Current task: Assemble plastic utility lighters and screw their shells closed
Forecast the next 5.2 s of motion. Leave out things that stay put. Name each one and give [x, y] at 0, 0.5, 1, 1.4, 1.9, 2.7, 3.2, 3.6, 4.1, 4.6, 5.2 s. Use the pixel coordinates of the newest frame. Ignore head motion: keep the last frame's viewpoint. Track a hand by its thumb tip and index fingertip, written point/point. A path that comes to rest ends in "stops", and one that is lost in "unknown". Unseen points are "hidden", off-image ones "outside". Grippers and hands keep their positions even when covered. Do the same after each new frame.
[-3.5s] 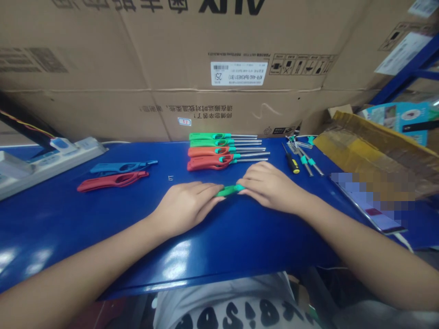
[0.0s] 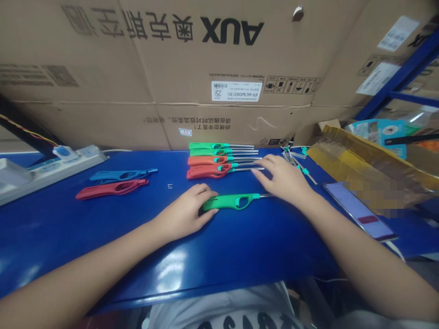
green utility lighter: [235, 201] [239, 204] [234, 209] [235, 207] [244, 205] [244, 204] [244, 204] [245, 205] [245, 205] [243, 205] [239, 208]
black and yellow screwdriver: [285, 157] [284, 145] [191, 181] [191, 176] [252, 165] [255, 174] [255, 175] [255, 175] [255, 175] [259, 176] [221, 181]
left hand: [217, 209]/[221, 198] [216, 214]/[223, 202] [217, 217]/[224, 206] [219, 217]/[225, 204] [227, 216]/[229, 199] [224, 207]/[223, 209] [224, 207]/[223, 209] [224, 207]/[224, 210] [224, 209]/[224, 211] [226, 212]/[226, 215] [229, 218]/[227, 218]
right hand: [257, 172]/[257, 167] [280, 153]/[278, 143] [192, 179]/[186, 181] [193, 174]/[189, 177] [256, 150]/[252, 161] [256, 158]/[255, 170] [256, 159]/[255, 170] [256, 160]/[256, 171] [255, 161]/[256, 170] [255, 168]/[261, 148] [225, 196]/[214, 158]

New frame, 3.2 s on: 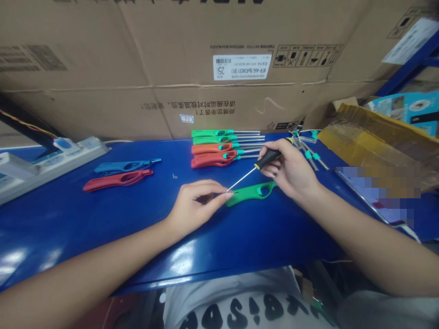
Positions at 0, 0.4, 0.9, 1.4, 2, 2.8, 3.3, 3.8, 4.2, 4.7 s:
green utility lighter: [253, 192] [254, 192] [254, 192] [252, 193] [248, 196] stops
black and yellow screwdriver: [265, 160] [265, 160] [266, 161] [275, 160] [225, 167] [241, 160] [243, 162] [239, 168] [239, 169] [245, 166]
left hand: [231, 195]/[231, 197] [232, 195]/[232, 198] [232, 197]/[232, 199] [234, 200]/[234, 203] [238, 206]/[235, 206] [230, 208]/[236, 189] [231, 207]/[236, 190] stops
right hand: [265, 144]/[265, 156] [265, 145]/[266, 156] [265, 145]/[265, 155] [268, 151]/[275, 127] [235, 183]/[222, 141] [239, 176]/[237, 140] [243, 176]/[240, 141] [240, 182]/[237, 148] [238, 183]/[234, 149] [230, 183]/[230, 149]

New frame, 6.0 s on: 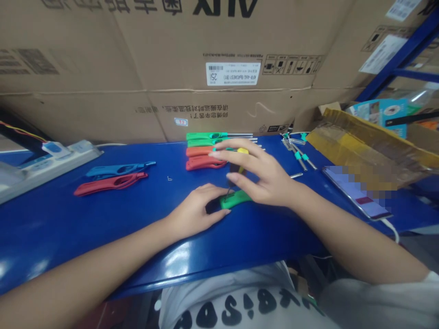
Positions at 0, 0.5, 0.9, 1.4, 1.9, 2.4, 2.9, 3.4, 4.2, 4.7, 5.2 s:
green utility lighter: [239, 197] [241, 196] [239, 198] [241, 196] [242, 197] [242, 196] [241, 197] [240, 197] [242, 199] [246, 205] [237, 199]
black and yellow screwdriver: [237, 164] [236, 174] [236, 171] [234, 172] [235, 169] [233, 174] [233, 172] [234, 174] [231, 169] [239, 178] [245, 168]
right hand: [232, 177]/[215, 157] [238, 177]/[218, 152] [229, 181]/[221, 161] [237, 171]/[220, 155] [233, 175]/[220, 154] [236, 174]/[218, 153] [231, 179]/[219, 157] [234, 176]/[220, 156] [236, 172]/[217, 151] [224, 191]/[222, 172] [230, 181]/[229, 160]

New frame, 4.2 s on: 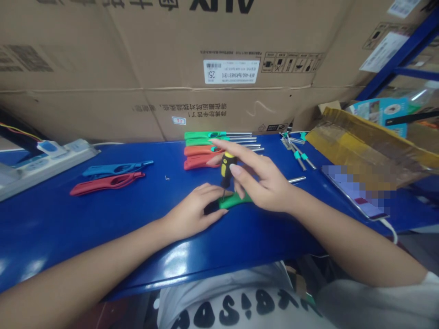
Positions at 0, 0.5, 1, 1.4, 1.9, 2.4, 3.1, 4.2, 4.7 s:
green utility lighter: [239, 199] [243, 206] [235, 199] [237, 191] [209, 129] stops
black and yellow screwdriver: [228, 169] [236, 178] [241, 168] [285, 135] [279, 152] [277, 159] hidden hidden hidden
blue lighter shell half: [117, 168] [117, 168] [117, 168] [117, 168] [117, 168] [117, 168] hidden hidden [121, 157]
blue lighter shell half: [116, 173] [116, 173] [116, 173] [116, 173] [116, 173] [116, 173] [116, 173] [116, 173] [118, 162]
left hand: [228, 210]/[235, 198] [227, 210]/[231, 201] [219, 210]/[226, 196] [215, 199]/[220, 192] [194, 135]/[195, 132] [196, 134]/[198, 131] unknown
right hand: [233, 172]/[213, 150] [220, 192]/[218, 172] [227, 181]/[225, 160] [278, 135]/[274, 133] [277, 155]/[272, 150] [276, 163]/[270, 158] [266, 155]/[264, 153] [263, 151]/[262, 156] [264, 151]/[263, 157]

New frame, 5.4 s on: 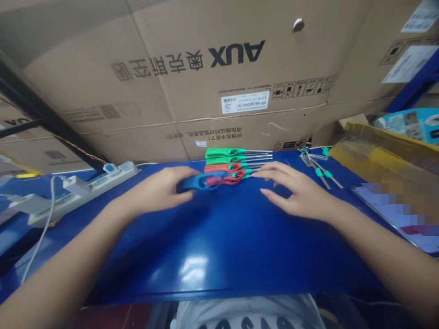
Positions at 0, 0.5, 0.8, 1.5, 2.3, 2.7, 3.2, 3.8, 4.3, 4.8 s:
blue lighter shell half: [201, 181] [241, 207] [240, 195] [240, 193] [244, 196] [242, 198] [241, 198] [243, 197] [242, 196] [239, 196]
blue lighter shell half: [201, 186] [241, 212] [241, 204] [239, 201] [251, 214] [247, 212] stops
metal lighter nozzle with teal collar and tube: [320, 175] [320, 175] [320, 175] [320, 175] [320, 175] [320, 175] [320, 175] [325, 163] [321, 159] [303, 152]
left hand: [192, 192]/[201, 180] [234, 218]/[243, 201] [233, 212]/[234, 199] [227, 206]/[230, 199] [230, 208]/[236, 200] [226, 209]/[235, 204] [223, 208]/[235, 205] [220, 207]/[234, 205] [217, 205]/[231, 204] [217, 205]/[226, 203]
right hand: [266, 191]/[254, 180] [260, 211]/[261, 212] [258, 189]/[262, 194] [260, 189]/[265, 195] [262, 205]/[261, 198] [260, 206]/[259, 204] [257, 205]/[256, 202] [315, 168]/[323, 166] [319, 161]/[326, 156] [298, 153]/[299, 153]

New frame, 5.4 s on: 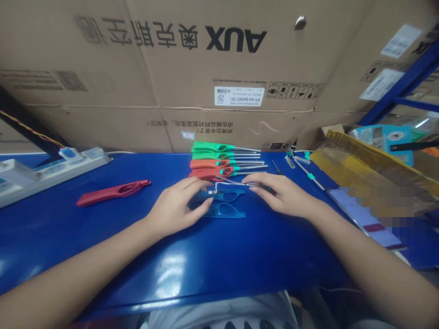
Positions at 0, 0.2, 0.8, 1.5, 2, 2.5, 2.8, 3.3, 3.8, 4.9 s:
blue lighter shell half: [222, 211] [222, 211] [226, 212] [227, 212] [227, 211] [227, 212] [227, 212] [226, 212] [227, 217] [229, 218]
metal lighter nozzle with teal collar and tube: [254, 186] [253, 189] [249, 203] [250, 207] [249, 212] [248, 215] [248, 216] [249, 216] [236, 218] [238, 219]
left hand: [208, 200]/[211, 189] [213, 205]/[214, 194] [212, 207]/[211, 205] [213, 205]/[218, 202] [214, 209]/[219, 206] [214, 210]/[218, 207] [215, 209]/[219, 207] [214, 209]/[220, 206] [217, 214]/[227, 209] [218, 223]/[225, 214]
right hand: [253, 189]/[241, 182] [251, 192]/[240, 186] [249, 205]/[246, 207] [249, 209]/[246, 211] [250, 214]/[248, 216] [248, 216]/[254, 220] [249, 216]/[256, 223] [244, 222]/[248, 215] [232, 213]/[232, 210] [234, 213]/[235, 215]

